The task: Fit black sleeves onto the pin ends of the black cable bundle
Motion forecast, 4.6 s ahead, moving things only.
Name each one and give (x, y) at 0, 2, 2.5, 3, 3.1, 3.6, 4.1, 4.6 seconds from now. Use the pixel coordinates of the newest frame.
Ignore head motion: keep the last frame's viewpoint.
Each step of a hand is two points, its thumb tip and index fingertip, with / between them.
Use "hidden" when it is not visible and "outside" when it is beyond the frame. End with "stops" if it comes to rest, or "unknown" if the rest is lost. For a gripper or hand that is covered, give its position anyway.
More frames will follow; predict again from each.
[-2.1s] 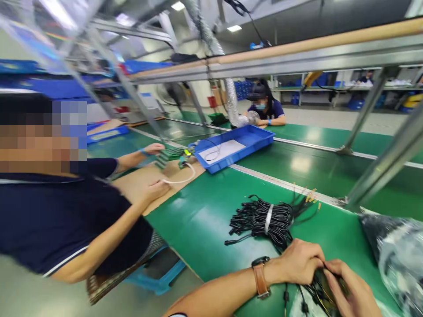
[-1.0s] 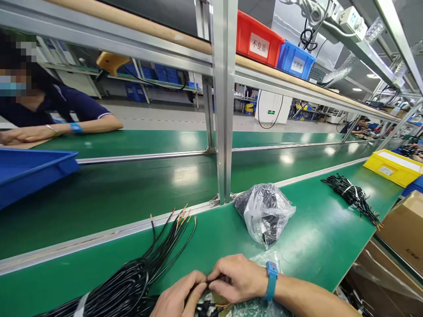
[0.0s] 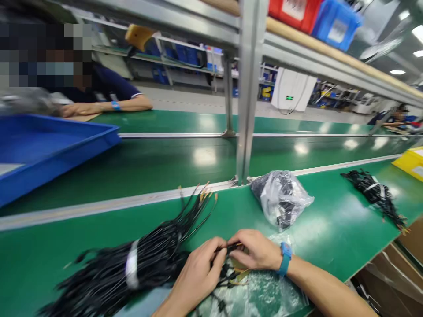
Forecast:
black cable with pin end: (223, 248) hidden hidden (218, 240) stops
small black sleeve: (231, 247) hidden hidden (233, 235) stops
small black sleeve: hidden hidden hidden hidden hidden (283, 200) (234, 257) (233, 254)
right hand: (233, 256)/(229, 248) (271, 215)/(272, 211) (271, 215)/(271, 209) (273, 213)/(270, 210) (275, 213)/(272, 212) (278, 206)/(279, 201) (239, 266)/(240, 267) (236, 262)/(241, 266)

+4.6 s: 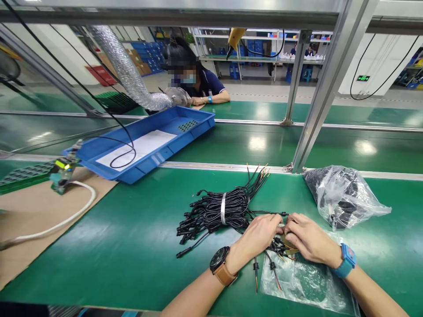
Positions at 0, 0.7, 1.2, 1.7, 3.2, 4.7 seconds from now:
right hand: (286, 236)/(289, 241) (291, 232)/(290, 237) (283, 234)/(284, 233) (292, 218)/(290, 214) (292, 235)/(289, 232) (288, 230)/(286, 231)

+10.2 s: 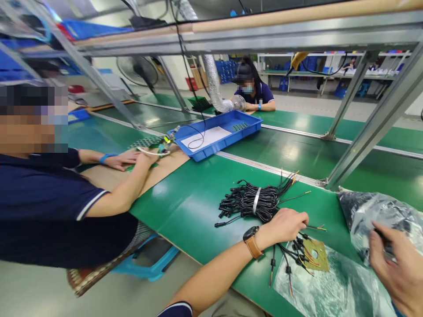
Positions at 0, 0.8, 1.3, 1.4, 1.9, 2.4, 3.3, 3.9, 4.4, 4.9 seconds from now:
black cable with pin end: (309, 226) (306, 235) (304, 242) (304, 242) (304, 241) (306, 243) (318, 236) stops
small black sleeve: hidden (322, 239) (311, 247) (314, 245) (314, 244) (312, 247) (326, 235) (324, 236) (323, 238) (321, 239)
left hand: (304, 227)/(304, 227) (297, 238)/(299, 240) (296, 237)/(296, 242) (296, 237)/(296, 242) (296, 238)/(296, 244) (300, 238)/(298, 241) (315, 239)/(316, 243) (314, 236)/(315, 242) stops

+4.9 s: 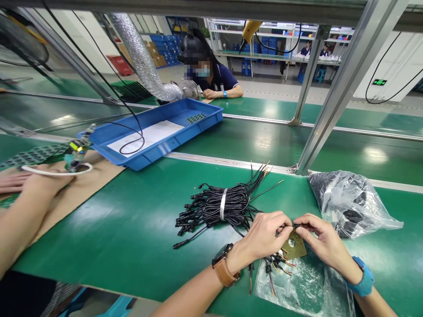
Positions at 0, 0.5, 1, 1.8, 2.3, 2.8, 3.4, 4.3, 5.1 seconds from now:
black cable with pin end: (291, 226) (290, 226) (289, 227) (284, 223) (284, 224) (281, 221) (287, 224) (286, 222) (277, 226)
small black sleeve: (296, 226) (296, 225) (296, 226) (292, 224) (291, 226) (288, 225) (288, 227) (285, 225) (283, 228)
left hand: (289, 227)/(289, 231) (289, 226)/(289, 230) (289, 225)/(289, 229) (284, 223)/(284, 226) (284, 225)/(284, 230) (283, 225)/(283, 227) (280, 223)/(278, 231) (278, 223)/(280, 226) (277, 223)/(279, 230)
right hand: (298, 229)/(293, 226) (299, 229)/(294, 225) (298, 229)/(294, 226) (296, 226)/(294, 222) (292, 229)/(288, 228) (292, 231)/(288, 229) (288, 231)/(284, 230) (288, 229)/(284, 228) (284, 231)/(282, 233)

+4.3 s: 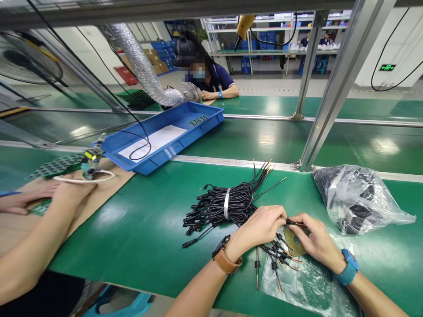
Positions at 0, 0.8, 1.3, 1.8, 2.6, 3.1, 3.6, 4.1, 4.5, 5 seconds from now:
black cable with pin end: (285, 220) (284, 224) (284, 223) (283, 217) (281, 208) (278, 206) stops
black cable with pin end: hidden hidden hidden hidden hidden (281, 205) (284, 225) (285, 230) (284, 229) (281, 230)
small black sleeve: (290, 222) (288, 225) (288, 225) (288, 217) (287, 207) stops
right hand: (292, 226)/(288, 225) (289, 228)/(286, 230) (288, 227)/(284, 229) (345, 210)/(356, 226) (335, 208)/(338, 210) (334, 209)/(333, 203) (339, 211)/(337, 209) (341, 207)/(342, 209) (325, 215)/(326, 223) (304, 220)/(305, 228)

